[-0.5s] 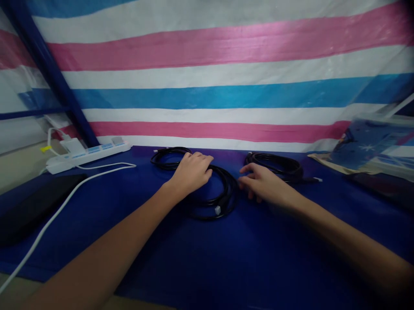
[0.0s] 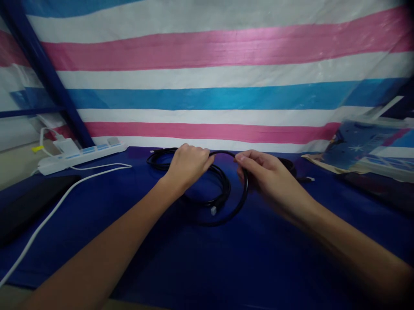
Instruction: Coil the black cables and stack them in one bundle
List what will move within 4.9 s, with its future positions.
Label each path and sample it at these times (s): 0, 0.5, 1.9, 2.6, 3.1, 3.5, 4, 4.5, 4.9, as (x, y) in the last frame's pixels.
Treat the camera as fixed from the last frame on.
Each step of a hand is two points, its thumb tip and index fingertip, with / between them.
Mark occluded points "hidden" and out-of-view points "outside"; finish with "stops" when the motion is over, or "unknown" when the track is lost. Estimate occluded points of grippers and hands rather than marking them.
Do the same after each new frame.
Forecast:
black coiled cable: (213, 187) (221, 168) (238, 175) (228, 163) (236, 171) (244, 179) (214, 159) (240, 175) (247, 166)
left hand: (213, 155)/(203, 159) (220, 163)/(226, 166) (220, 155)/(224, 159) (180, 140)/(186, 143) (209, 137)/(207, 126) (215, 155)/(215, 160) (177, 141)/(172, 125) (206, 154)/(203, 136) (232, 181)/(237, 176)
right hand: (235, 157)/(236, 167) (208, 184)/(202, 168) (256, 154)/(263, 173) (320, 137)/(317, 129) unknown

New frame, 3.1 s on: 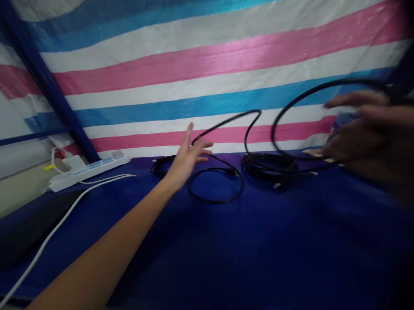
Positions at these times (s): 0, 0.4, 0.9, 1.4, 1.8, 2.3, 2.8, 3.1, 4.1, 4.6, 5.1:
black coiled cable: (233, 170) (241, 178) (213, 161) (238, 175) (244, 165) (249, 159) (269, 148) (244, 164) (236, 166) (243, 168) (241, 174)
left hand: (204, 141)/(202, 132) (212, 157)/(213, 162) (176, 148)/(171, 134) (204, 158)/(201, 141) (230, 180)/(235, 176) (224, 180)/(232, 176) (248, 180)/(244, 184) (228, 179)/(227, 175) (220, 180)/(216, 182) (229, 175)/(221, 169) (239, 156)/(244, 193)

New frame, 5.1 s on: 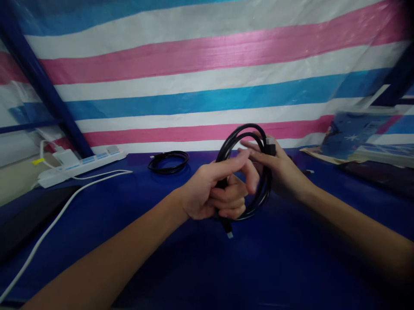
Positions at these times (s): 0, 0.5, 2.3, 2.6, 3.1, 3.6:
black coiled cable: (245, 171) (236, 160) (254, 176) (255, 183) (251, 189) (240, 183)
left hand: (245, 151)/(251, 189) (217, 172)/(216, 164) (188, 152)/(177, 154) (193, 155)/(189, 154) (220, 140)/(223, 137) (251, 170)/(250, 184)
right hand: (246, 147)/(246, 145) (245, 155)/(248, 134) unknown

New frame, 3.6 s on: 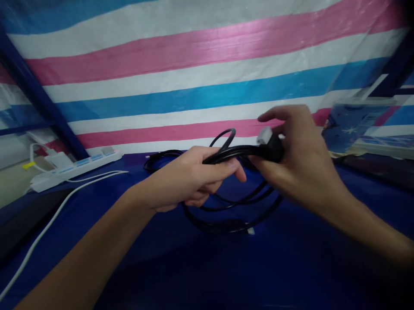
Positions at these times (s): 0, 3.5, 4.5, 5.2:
black coiled cable: (233, 181) (274, 217) hidden (300, 168)
left hand: (243, 168)/(242, 181) (251, 177)/(252, 175) (259, 204)/(248, 142) (277, 123)/(273, 112)
right hand: (250, 153)/(240, 124) (332, 235)/(302, 191) unknown

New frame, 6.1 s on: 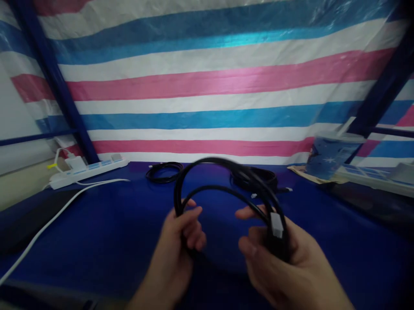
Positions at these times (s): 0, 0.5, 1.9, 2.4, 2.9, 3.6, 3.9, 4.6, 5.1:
black coiled cable: (230, 211) (234, 177) (264, 157) (254, 177) (254, 175) (251, 173) stops
black coiled cable: (164, 172) (164, 172) (164, 172) (164, 172) (164, 172) (167, 172) (204, 180) (205, 192) (202, 178)
left hand: (205, 208)/(197, 204) (211, 148)/(210, 162) (247, 150)/(246, 149) (244, 170)/(241, 166) (246, 159)/(241, 160) (186, 172)/(183, 175) (191, 147)/(191, 155) (189, 173)/(215, 169) (187, 156)/(182, 167)
right hand: (231, 227)/(236, 214) (235, 166)/(240, 167) (269, 149)/(269, 155) (259, 168)/(260, 170) (260, 168)/(260, 171) (216, 165)/(212, 165) (213, 173)/(215, 161) (216, 174)/(218, 183) (242, 158)/(212, 157)

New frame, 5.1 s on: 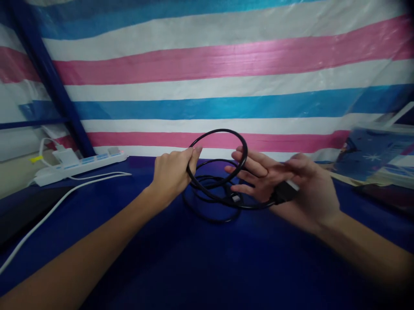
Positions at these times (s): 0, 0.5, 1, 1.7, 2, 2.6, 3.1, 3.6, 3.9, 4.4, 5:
black coiled cable: (217, 177) (226, 185) (240, 189) (241, 193) (235, 199) (244, 165) (232, 178) (233, 188) (247, 208) (236, 189) (243, 190)
left hand: (200, 148)/(191, 162) (202, 160)/(195, 173) (216, 182)/(220, 149) (229, 174)/(235, 167) (237, 179)/(235, 173) (212, 157)/(218, 157) (220, 169)/(219, 160) (228, 174)/(233, 176) (229, 183)/(257, 149) (217, 173)/(214, 180) (232, 172)/(227, 168)
right hand: (278, 151)/(233, 150) (308, 131)/(243, 136) (251, 161)/(255, 174) (242, 173)/(236, 170) (230, 184)/(231, 188) (240, 160)/(236, 182) (234, 168)/(240, 175) (236, 181)/(248, 188) (239, 194)/(236, 196) (228, 173)/(232, 185) (240, 171)/(254, 187)

